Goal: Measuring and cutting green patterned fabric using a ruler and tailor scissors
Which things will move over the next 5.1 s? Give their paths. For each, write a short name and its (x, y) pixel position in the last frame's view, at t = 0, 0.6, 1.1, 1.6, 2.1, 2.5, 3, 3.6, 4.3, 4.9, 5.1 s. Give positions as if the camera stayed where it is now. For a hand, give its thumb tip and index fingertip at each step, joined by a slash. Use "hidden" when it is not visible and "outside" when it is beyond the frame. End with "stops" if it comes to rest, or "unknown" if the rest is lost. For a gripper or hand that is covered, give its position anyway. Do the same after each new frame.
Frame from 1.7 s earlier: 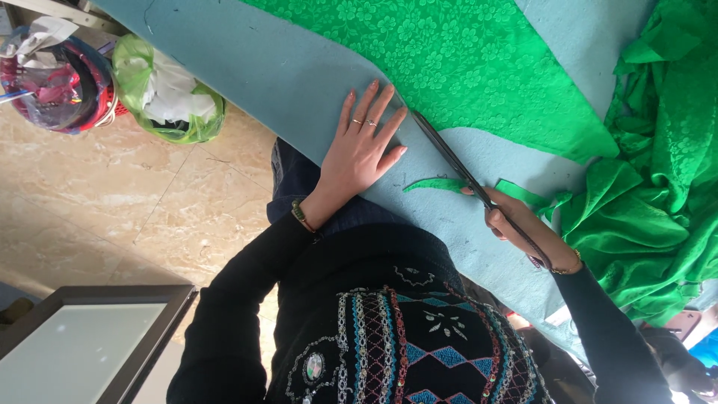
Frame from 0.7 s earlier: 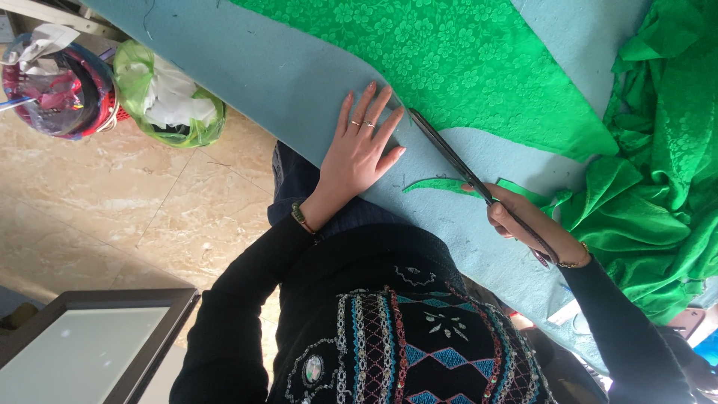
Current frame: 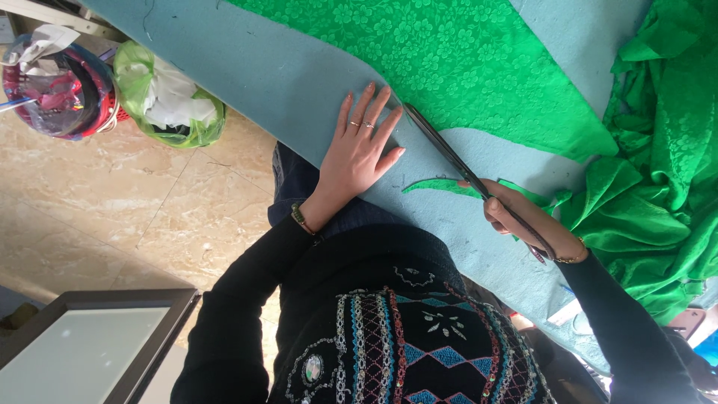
tailor scissors: (477, 185) (474, 183) (473, 179) (471, 173) (472, 171) (471, 170) (464, 224) (456, 251) (238, 116) (175, 132) (159, 125)
left hand: (404, 145)/(402, 108) (404, 145)/(400, 106) (404, 145)/(400, 105) (405, 144)/(401, 105) (404, 144)/(400, 106) (405, 145)/(401, 106) (393, 123)/(385, 79) (401, 213)/(407, 185) outside outside outside
right hand: (485, 199)/(458, 183) (481, 193)/(456, 181) (479, 190)/(452, 176) (477, 187)/(451, 174) (477, 183)/(452, 173) (477, 182)/(452, 170) (485, 248)/(446, 224) (482, 276)/(430, 243) (247, 146)/(226, 133) (150, 169)/(172, 138) (147, 160)/(160, 128)

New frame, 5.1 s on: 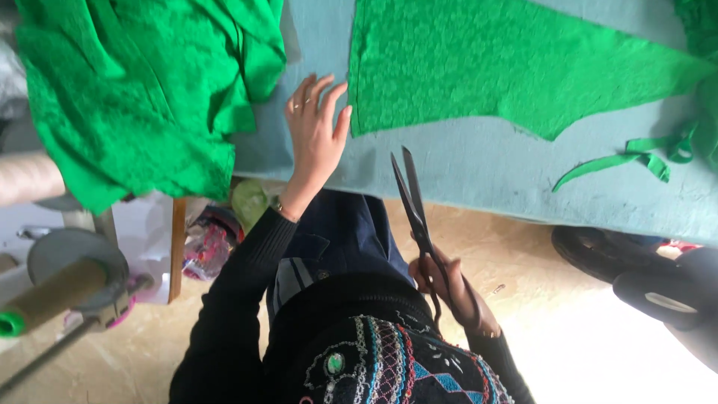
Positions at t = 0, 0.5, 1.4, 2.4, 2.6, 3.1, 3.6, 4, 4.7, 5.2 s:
tailor scissors: (422, 236) (388, 216) (367, 186) (365, 164) (363, 163) (361, 137) (364, 110) (365, 84) (362, 56) (356, 32)
thin tapered green fabric strip: hidden hidden (356, 107) (356, 85) (355, 82) (354, 78) (353, 71) (353, 66) (349, 64) (337, 69)
left hand: (347, 106)/(345, 87) (349, 133)/(344, 124) (354, 121)/(347, 128) (353, 122)/(344, 128) (350, 121)/(342, 128) (346, 120)/(336, 128) (339, 119)/(329, 124) (336, 118)/(326, 123) (332, 116)/(324, 124) (319, 111)/(315, 118)
right hand: (450, 260)/(405, 237) (418, 224)/(375, 217) (383, 201)/(354, 200) (375, 171)/(349, 182) (372, 169)/(349, 184) (372, 140)/(346, 160) (375, 112)/(346, 136) (376, 87)/(345, 113) (364, 57)/(343, 91) (354, 36)/(335, 72)

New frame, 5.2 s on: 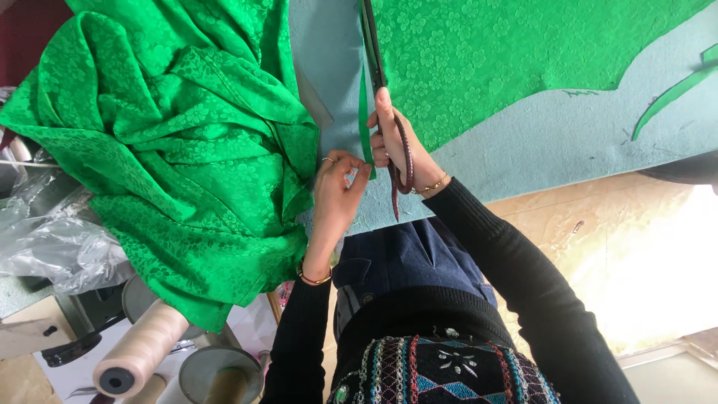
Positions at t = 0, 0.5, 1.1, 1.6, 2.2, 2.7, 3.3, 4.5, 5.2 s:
tailor scissors: (379, 81) (371, 80) (380, 163) (493, 235) (586, 205) (572, 150) (522, 127) (512, 109) outside
thin tapered green fabric strip: (363, 112) (357, 109) (325, 96) (321, 115) stops
left hand: (367, 165)/(364, 172) (363, 168)/(360, 175) (281, 180)/(281, 180) (368, 167)/(366, 160) (395, 168)/(406, 151) (398, 170)/(409, 166) (397, 171)/(409, 168) (400, 169)/(410, 164) (410, 158)/(407, 148)
right hand: (381, 89)/(368, 123) (374, 86)/(364, 119) (370, 176)/(382, 182) (481, 262)/(476, 242) (577, 223)/(535, 201) (597, 129)/(536, 142) (541, 108)/(503, 121) (530, 96)/(505, 97) outside

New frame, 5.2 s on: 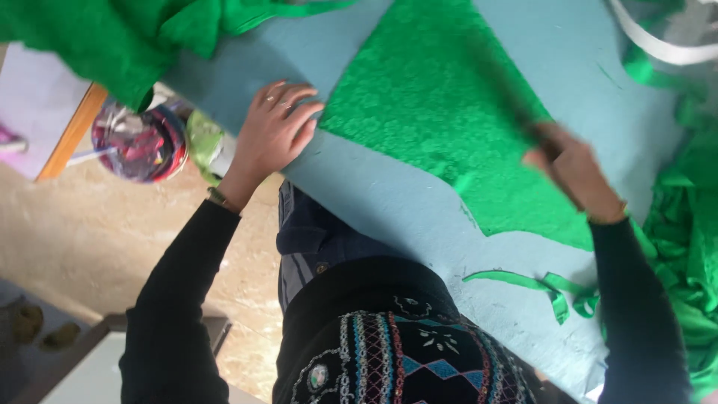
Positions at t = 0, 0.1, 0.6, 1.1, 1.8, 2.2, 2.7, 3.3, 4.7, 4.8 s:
tailor scissors: (527, 123) (585, 105) (635, 75) (647, 106) (647, 106) (647, 106) (647, 106) (647, 106) hidden hidden
green patterned fabric panel: (460, 123) (460, 123) (460, 123) (460, 123) (487, 130) (492, 129) (483, 158) (490, 183) outside (516, 75)
left hand: (313, 116)/(320, 107) (318, 119)/(320, 106) (319, 118)/(316, 101) (325, 126)/(321, 102) (423, 166)/(430, 149) (435, 168)/(446, 147) (400, 133)/(395, 102) (352, 132)/(363, 76) outside (341, 9)/(365, 5)
right hand: (523, 159)/(528, 129) (559, 130)/(584, 101) (615, 105)/(650, 67) (439, 185)/(458, 177) (459, 173)/(467, 176) (475, 169)/(479, 173) (479, 214)/(483, 214) (540, 235)/(563, 243) unknown

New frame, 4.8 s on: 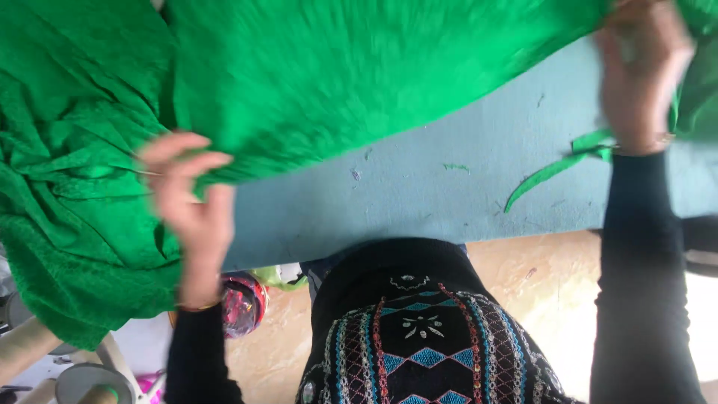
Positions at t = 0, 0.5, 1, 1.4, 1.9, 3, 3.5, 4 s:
green patterned fabric panel: (370, 62) (397, 108) (385, 98) (391, 86) (375, 118) (385, 103) (416, 126) (468, 144)
long curled green fabric strip: (583, 154) (583, 154) (612, 182) (643, 194) (611, 186) stops
left hand: (216, 170)/(222, 157) (316, 209)/(328, 204) (311, 209)/(325, 205) (308, 206)/(325, 203) (310, 206)/(293, 172) (336, 175)/(323, 173) (409, 230)/(411, 222) (347, 58)/(323, 38)
right hand: (614, 17)/(615, 32) (562, 139)/(587, 121) (617, 183)/(621, 179) (535, 191)/(553, 181) (516, 192)/(524, 183) (508, 194)/(523, 187) (483, 189)/(483, 177) (615, 223)/(643, 213)

